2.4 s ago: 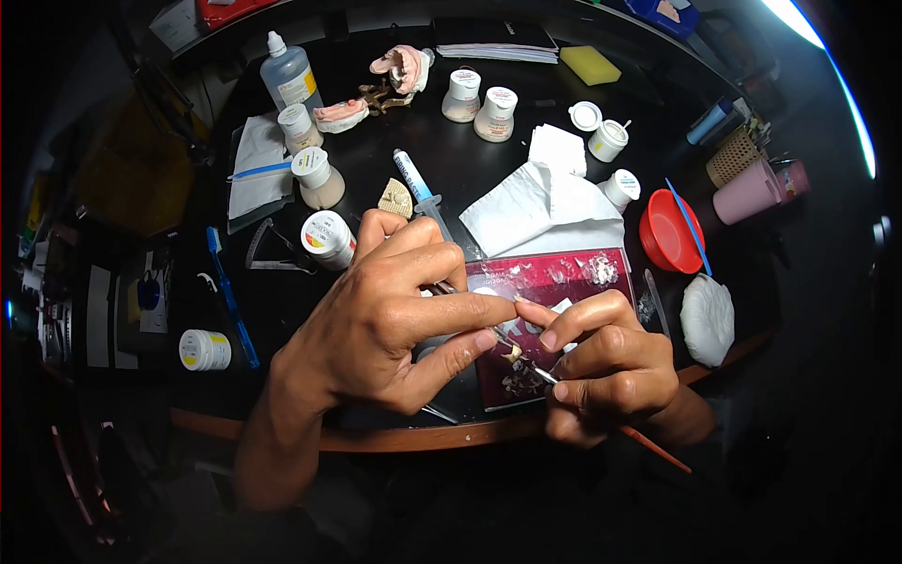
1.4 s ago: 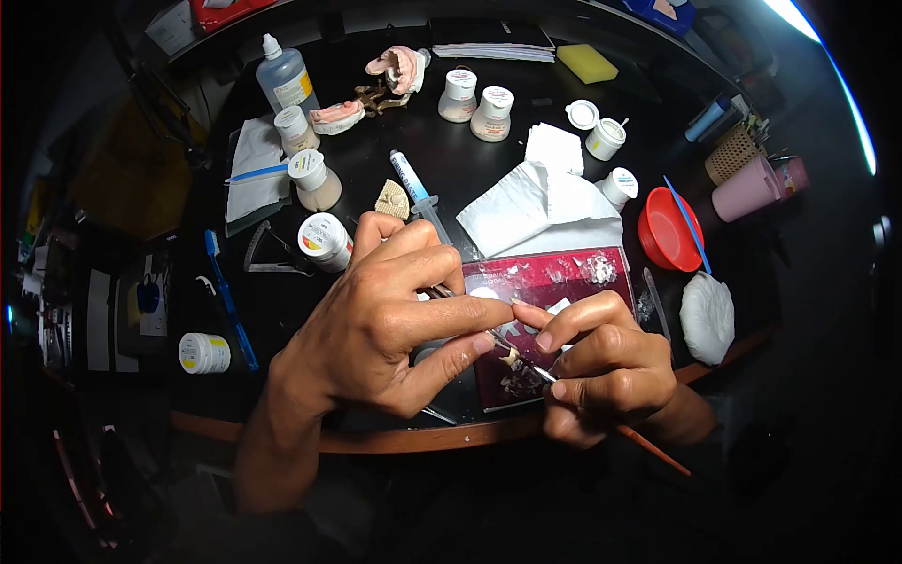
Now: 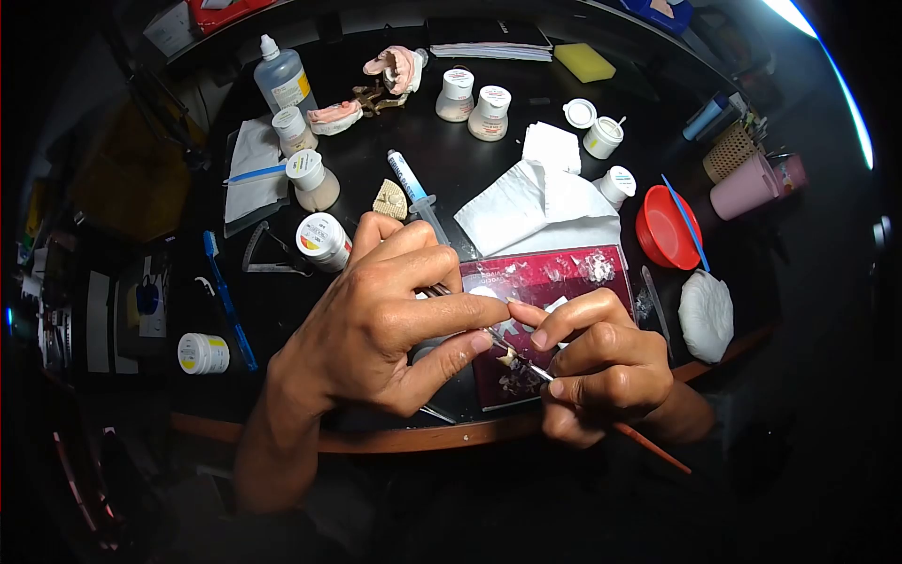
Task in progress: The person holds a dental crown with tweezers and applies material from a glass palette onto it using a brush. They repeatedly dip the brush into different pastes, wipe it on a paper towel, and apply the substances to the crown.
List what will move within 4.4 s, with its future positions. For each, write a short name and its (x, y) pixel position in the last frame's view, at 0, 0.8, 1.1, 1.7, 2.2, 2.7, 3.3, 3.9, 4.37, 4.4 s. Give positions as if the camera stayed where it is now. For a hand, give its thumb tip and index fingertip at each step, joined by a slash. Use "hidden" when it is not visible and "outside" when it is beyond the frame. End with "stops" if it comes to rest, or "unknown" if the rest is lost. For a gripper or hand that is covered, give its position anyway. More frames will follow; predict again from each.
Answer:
thin brush with orange handle: (622, 427) (622, 428) (622, 429) (622, 437) (623, 439) (626, 435) (625, 437) (624, 439) (628, 393) (627, 392)
right hand: (536, 388)/(561, 393) (534, 391)/(559, 394) (536, 391)/(558, 396) (534, 396)/(560, 398) (536, 397)/(563, 399) (537, 393)/(563, 398) (537, 397)/(561, 400) (537, 399)/(564, 401) (577, 371)/(585, 375) (576, 371)/(585, 374)

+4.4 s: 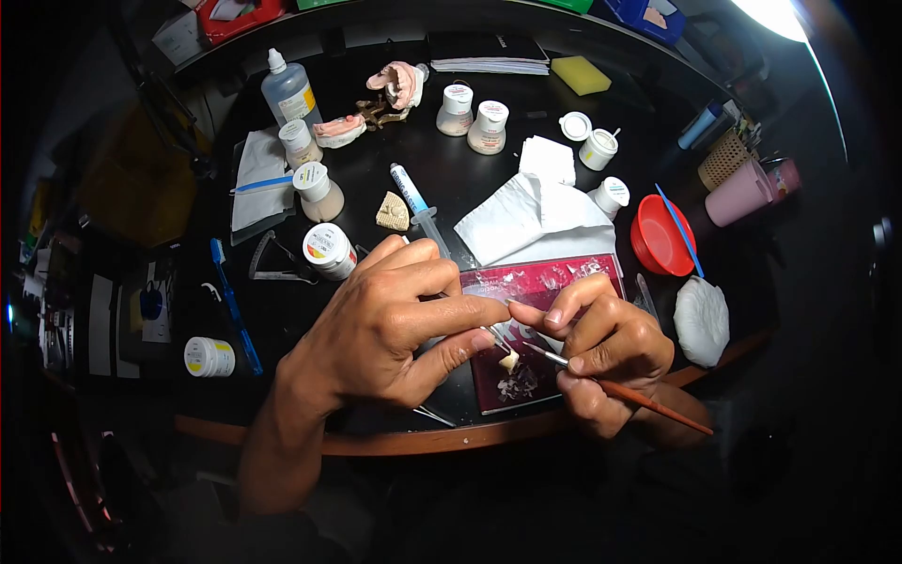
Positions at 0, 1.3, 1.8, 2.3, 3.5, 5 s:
thin brush with orange handle: (619, 391) (616, 406) (617, 409) (617, 409) (614, 408) (618, 396)
right hand: (569, 372)/(577, 374) (554, 381)/(573, 383) (548, 382)/(566, 384) (549, 380)/(570, 385) (556, 381)/(574, 383) (563, 381)/(575, 376)

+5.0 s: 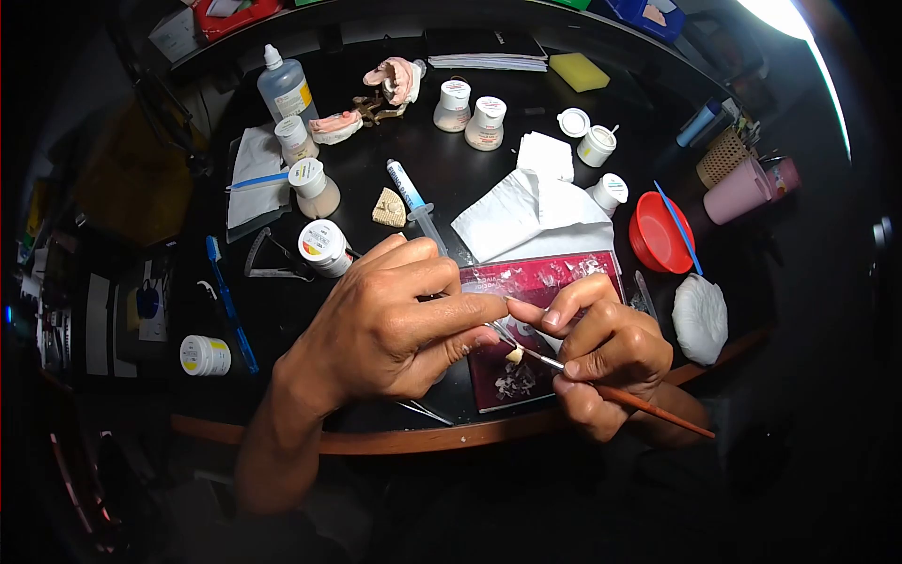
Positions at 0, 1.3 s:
thin brush with orange handle: (617, 395) (616, 377)

